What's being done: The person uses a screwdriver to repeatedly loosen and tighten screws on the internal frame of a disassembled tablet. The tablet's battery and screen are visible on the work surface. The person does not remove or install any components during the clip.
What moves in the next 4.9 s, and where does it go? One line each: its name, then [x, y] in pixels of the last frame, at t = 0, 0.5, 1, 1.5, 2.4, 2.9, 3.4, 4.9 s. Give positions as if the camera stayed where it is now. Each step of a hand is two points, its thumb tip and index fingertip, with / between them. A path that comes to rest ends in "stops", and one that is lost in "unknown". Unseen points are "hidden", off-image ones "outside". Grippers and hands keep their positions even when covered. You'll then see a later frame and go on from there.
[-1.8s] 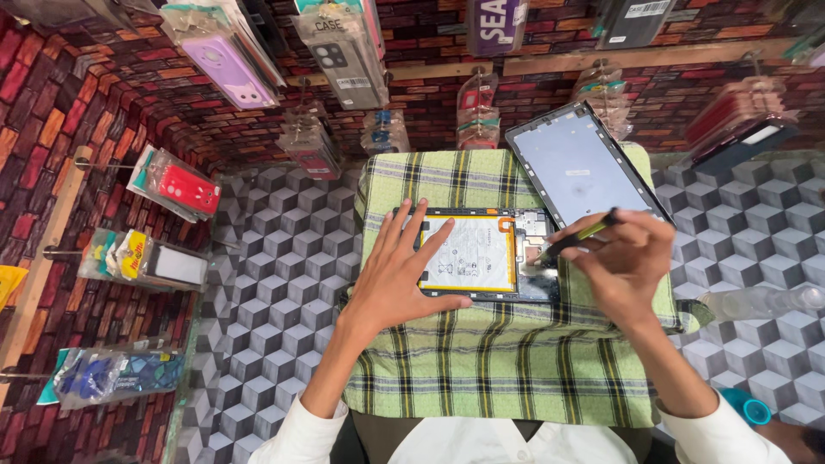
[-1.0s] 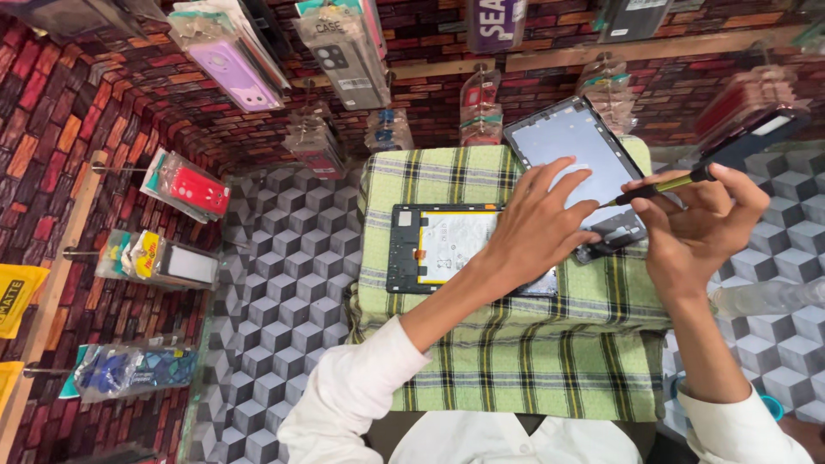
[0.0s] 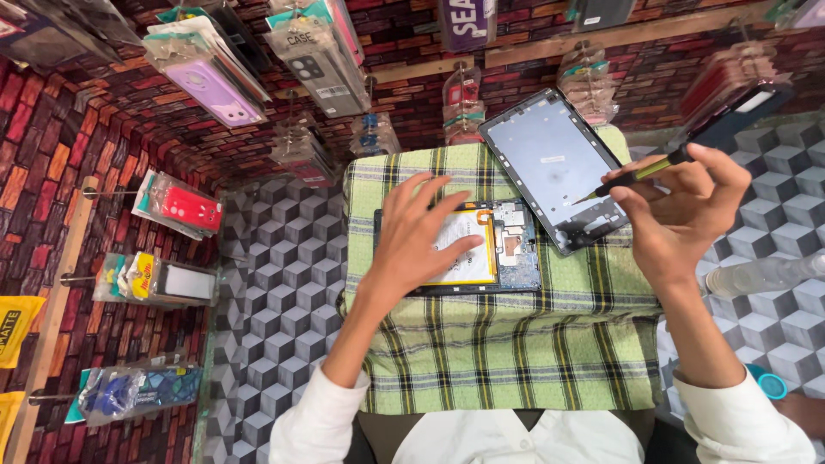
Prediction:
black and yellow-green screwdriver: [632, 177] [572, 201] [560, 208] [555, 213] [525, 220] [522, 218] [522, 216] [513, 218]
left hand: [477, 241]/[463, 196] [448, 309]/[438, 208] [451, 306]/[437, 209] [449, 307]/[437, 212] [450, 305]/[434, 200] [452, 299]/[429, 197] [452, 300]/[433, 202] [432, 301]/[408, 203]
right hand: [613, 183]/[688, 155] [566, 214]/[606, 171] [554, 218]/[593, 174] [549, 224]/[588, 181] [524, 232]/[549, 197] [522, 230]/[546, 194] [522, 226]/[546, 190] [508, 240]/[521, 192]

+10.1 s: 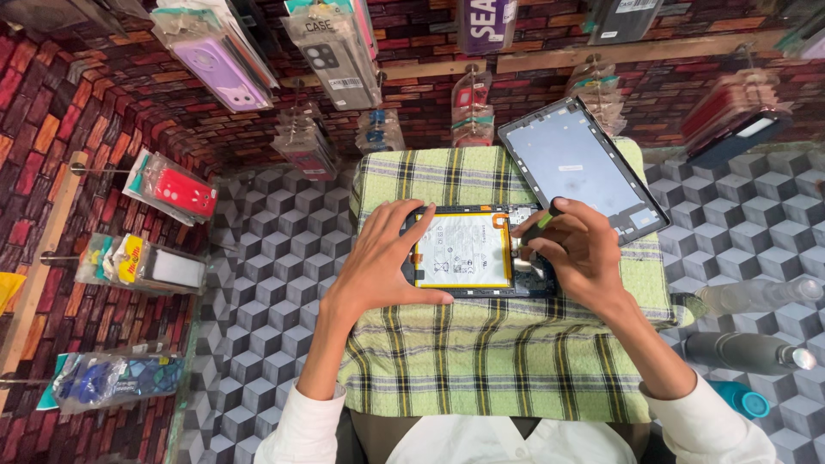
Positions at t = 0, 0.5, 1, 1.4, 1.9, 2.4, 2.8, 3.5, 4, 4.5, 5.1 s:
right hand: [535, 244]/[556, 202] [537, 242]/[562, 198] [537, 242]/[564, 202] [529, 247]/[552, 202] [515, 246]/[541, 191] [518, 245]/[542, 196] [523, 243]/[530, 199] [521, 251]/[541, 204] [519, 256]/[544, 205] [525, 236]/[546, 188] [540, 233]/[560, 192]

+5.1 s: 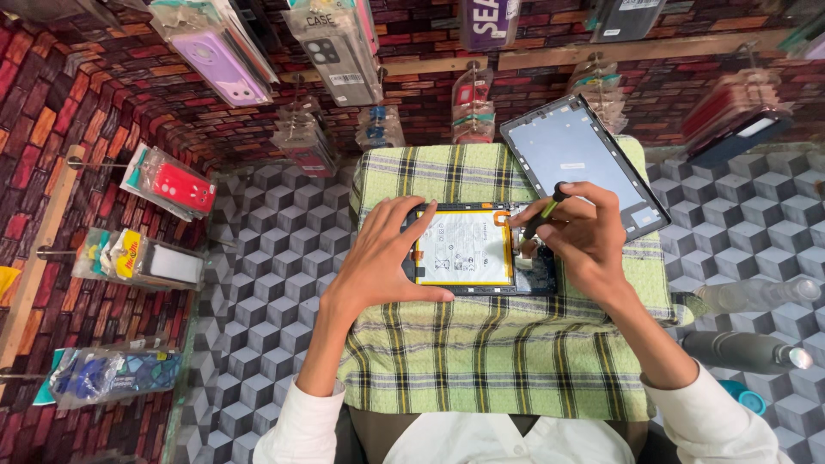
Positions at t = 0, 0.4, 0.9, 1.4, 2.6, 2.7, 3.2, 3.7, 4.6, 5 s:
black and yellow-green screwdriver: [541, 217] [541, 214] [551, 212] [618, 201] [646, 184] [649, 184] [655, 185] [653, 187] [648, 191] [621, 197]
left hand: [448, 305]/[432, 205] [448, 304]/[434, 204] [448, 304]/[434, 205] [448, 304]/[434, 205] [492, 258]/[480, 193] [530, 245]/[526, 193] [595, 213]/[594, 205] [569, 211]/[580, 209] [491, 308]/[489, 200] [480, 310]/[475, 208]
right hand: [542, 229]/[563, 189] [539, 229]/[564, 188] [548, 221]/[582, 183] [607, 209]/[666, 177] [633, 192]/[700, 171] [636, 191]/[704, 172] [641, 189]/[710, 172] [641, 189]/[713, 174] [632, 194]/[702, 176] [612, 199]/[670, 180]

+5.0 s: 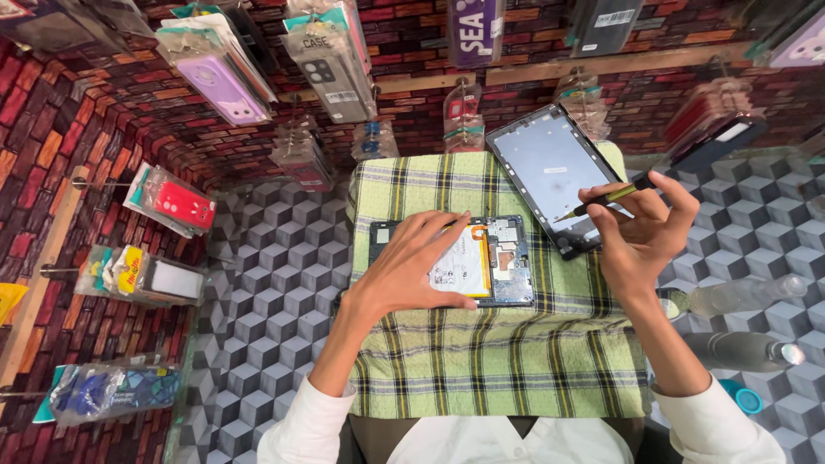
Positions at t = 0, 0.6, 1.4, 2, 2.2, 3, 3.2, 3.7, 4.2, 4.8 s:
black and yellow-green screwdriver: [603, 200] [605, 201] [604, 199] [540, 204] [517, 203] [520, 207] [518, 208] [505, 211] stops
left hand: [473, 314]/[464, 215] [420, 222]/[425, 199] [421, 223]/[420, 207] [434, 327]/[445, 213] [439, 321]/[450, 218] stops
right hand: [595, 202]/[648, 181] [593, 203]/[648, 180] [593, 202]/[648, 179] [533, 216]/[564, 172] [513, 216]/[529, 171] [515, 219]/[534, 177] [514, 220]/[531, 179] [496, 222]/[510, 181] [497, 224]/[508, 183] [502, 226]/[517, 181]

